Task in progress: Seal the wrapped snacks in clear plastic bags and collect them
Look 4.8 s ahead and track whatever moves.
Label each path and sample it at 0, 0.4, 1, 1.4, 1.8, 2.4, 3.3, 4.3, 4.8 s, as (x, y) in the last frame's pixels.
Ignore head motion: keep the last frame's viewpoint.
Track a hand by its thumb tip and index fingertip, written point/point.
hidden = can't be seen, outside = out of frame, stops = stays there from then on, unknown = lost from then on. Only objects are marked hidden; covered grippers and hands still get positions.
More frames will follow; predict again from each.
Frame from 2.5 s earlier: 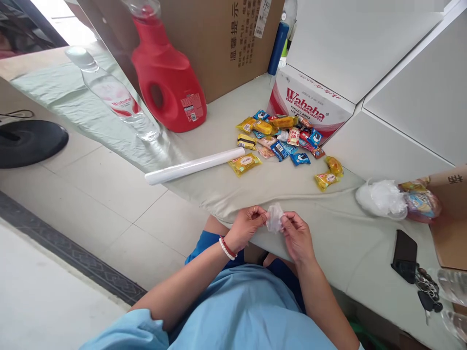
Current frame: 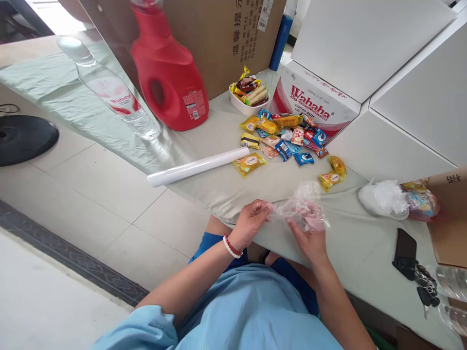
clear plastic wrap sheet: (299, 206) (290, 208) (297, 201) (284, 202) (279, 202) (292, 201) (279, 221) (289, 212) (292, 212)
left hand: (273, 204)/(268, 214) (259, 209)/(254, 192) (262, 189)/(262, 195) (264, 191)/(264, 193) (265, 194)/(262, 197) (270, 180)/(264, 185) (291, 199)/(292, 201) (280, 203)/(281, 188) (272, 198)/(272, 182)
right hand: (292, 217)/(297, 211) (312, 211)/(316, 211) (341, 208)/(355, 205) (295, 190)/(294, 181) (301, 185)/(293, 186) (321, 222)/(310, 223) (290, 252)/(280, 246) (321, 200)/(316, 202) (287, 138)/(285, 141)

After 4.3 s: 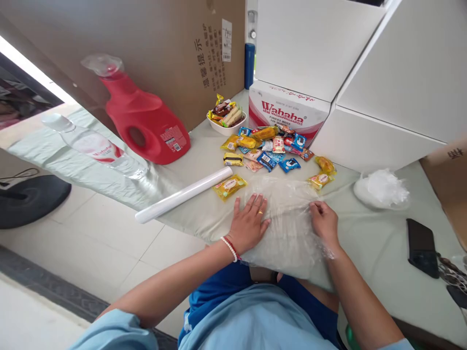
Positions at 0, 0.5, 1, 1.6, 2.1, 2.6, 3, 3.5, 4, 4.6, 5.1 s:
clear plastic wrap sheet: (286, 222) (288, 221) (283, 237) stops
white plastic bowl: (227, 122) (227, 122) (245, 126) (270, 131) (318, 113) (378, 156) (425, 190) stops
yellow snack bars: hidden hidden hidden hidden (292, 175) (292, 175) (292, 175) (293, 170) (287, 156) (290, 228) (280, 221)
bunch of assorted wrapped snacks: (226, 112) (226, 112) hidden hidden (271, 152) stops
left hand: (268, 216)/(268, 199) (259, 212)/(259, 195) (258, 212)/(259, 195) (258, 213)/(259, 197) (258, 213)/(260, 197) (258, 212)/(261, 196) (260, 212)/(262, 196) (268, 223)/(267, 204) (268, 223)/(269, 204) (261, 215)/(263, 199) (261, 217)/(261, 198)
right hand: (312, 204)/(310, 206) (263, 151)/(264, 153) unknown

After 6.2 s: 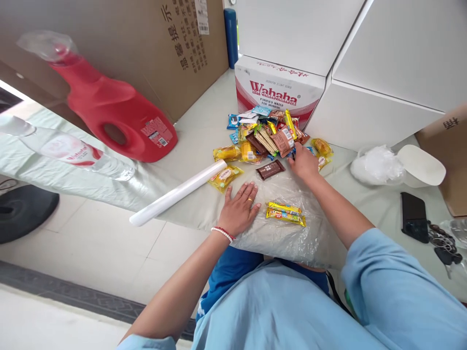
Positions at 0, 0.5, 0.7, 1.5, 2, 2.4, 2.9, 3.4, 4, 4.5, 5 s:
clear plastic wrap sheet: (285, 222) (285, 222) (285, 222) (287, 206) (283, 199) (290, 205) (274, 208) (276, 210) (289, 210) (273, 202) (271, 205)
yellow snack bars: (285, 214) (285, 214) (285, 214) (285, 214) (285, 214) (291, 215) (276, 209) (277, 210) (288, 210) (272, 202) (271, 205)
small dark wrapped candy: (293, 153) (301, 208) (288, 213) (289, 215) (289, 215) (292, 215) hidden hidden hidden hidden hidden
left hand: (259, 204)/(259, 187) (255, 202)/(258, 187) (249, 213)/(259, 197) (246, 207)/(245, 210) (246, 184)/(249, 181) (278, 208)/(280, 207) (244, 196)/(248, 196) (258, 207)/(255, 206) (282, 222)/(284, 206) (278, 222)/(284, 209) (257, 214)/(262, 205)
right hand: (290, 158)/(295, 146) (303, 210)/(297, 205) (292, 216)/(286, 209) (326, 224)/(323, 228) (309, 185)/(307, 179) (285, 184)/(286, 183) (289, 219)/(273, 216) (286, 223)/(276, 225) (308, 213)/(307, 205) (282, 198)/(279, 201) (273, 213)/(273, 204)

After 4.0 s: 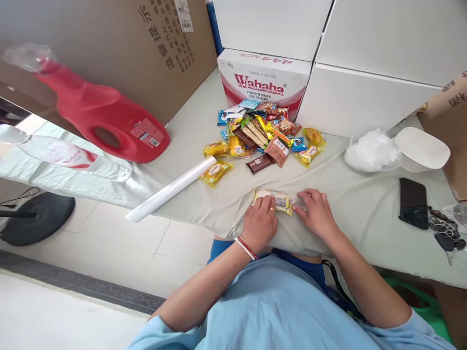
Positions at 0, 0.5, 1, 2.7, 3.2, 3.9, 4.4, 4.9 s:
clear plastic wrap sheet: (277, 201) (262, 194) (259, 197) (407, 140) (400, 145) stops
yellow snack bars: (276, 201) (260, 194) (258, 198) (406, 140) (400, 145) stops
left hand: (272, 214)/(274, 198) (268, 214)/(274, 201) (245, 207)/(250, 198) (253, 211)/(260, 206) (252, 210)/(258, 207) (267, 209)/(267, 212) (260, 205)/(256, 208) (253, 224)/(256, 195)
right hand: (299, 204)/(298, 196) (271, 190)/(268, 194) (263, 206)/(263, 197) (414, 133)/(412, 130) unknown

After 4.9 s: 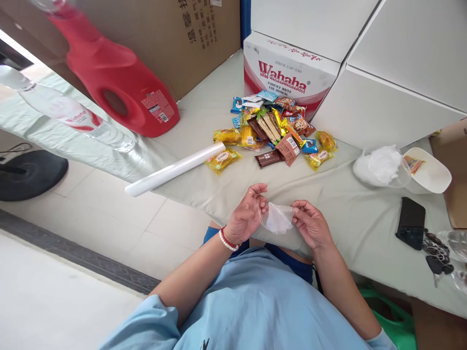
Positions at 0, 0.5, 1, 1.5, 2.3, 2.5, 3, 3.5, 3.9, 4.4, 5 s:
clear plastic wrap sheet: (277, 218) (271, 212) (269, 201) (273, 204) (267, 196) (271, 205) (281, 208) (275, 211) (281, 203) (284, 203) (283, 212)
left hand: (257, 218)/(264, 189) (267, 195)/(262, 204) (252, 186)/(247, 198) (266, 209)/(257, 199) (241, 189)/(241, 191) (255, 204)/(247, 183) (248, 183)/(244, 186) (244, 192)/(243, 192) (235, 191)/(234, 184) (267, 198)/(268, 181) (266, 201)/(266, 182)
right hand: (293, 209)/(293, 207) (280, 219)/(283, 207) (294, 206)/(295, 207) (289, 200)/(290, 200) (293, 205)/(296, 200) (296, 206)/(297, 205) (317, 220)/(316, 213) (296, 182)/(297, 181) (314, 167)/(318, 167) (304, 229)/(301, 211) (285, 148)/(288, 140)

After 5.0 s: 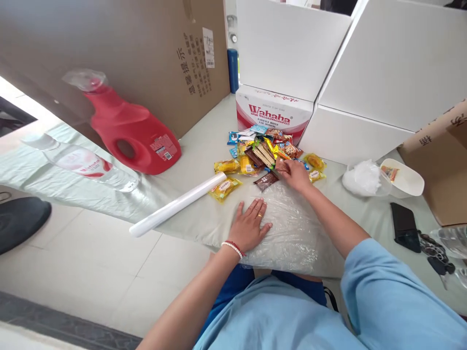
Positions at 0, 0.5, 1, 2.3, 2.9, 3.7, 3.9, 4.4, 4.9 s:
clear plastic wrap sheet: (289, 231) (287, 226) (287, 226) (287, 226) (286, 225) (286, 212) (282, 213) (289, 213) (293, 213)
orange-brown snack packet: (282, 168) (276, 228) (282, 225) (284, 232) (284, 232) (284, 232) (284, 232) hidden hidden
blue snack packet: (302, 167) (302, 167) (302, 167) (287, 220) (286, 223) stops
left hand: (271, 223)/(268, 203) (267, 219)/(268, 203) (263, 221)/(261, 203) (263, 221)/(261, 203) (246, 255)/(251, 255) (253, 212)/(244, 220) (244, 203)/(242, 208) (283, 225)/(284, 214) (278, 210)/(280, 208)
right hand: (281, 171)/(283, 163) (279, 236)/(275, 216) (285, 212)/(282, 196) (285, 228)/(278, 215) (320, 271)/(311, 263) (315, 221)/(321, 231) (319, 217)/(316, 218) (293, 216)/(290, 219) (290, 217)/(290, 221)

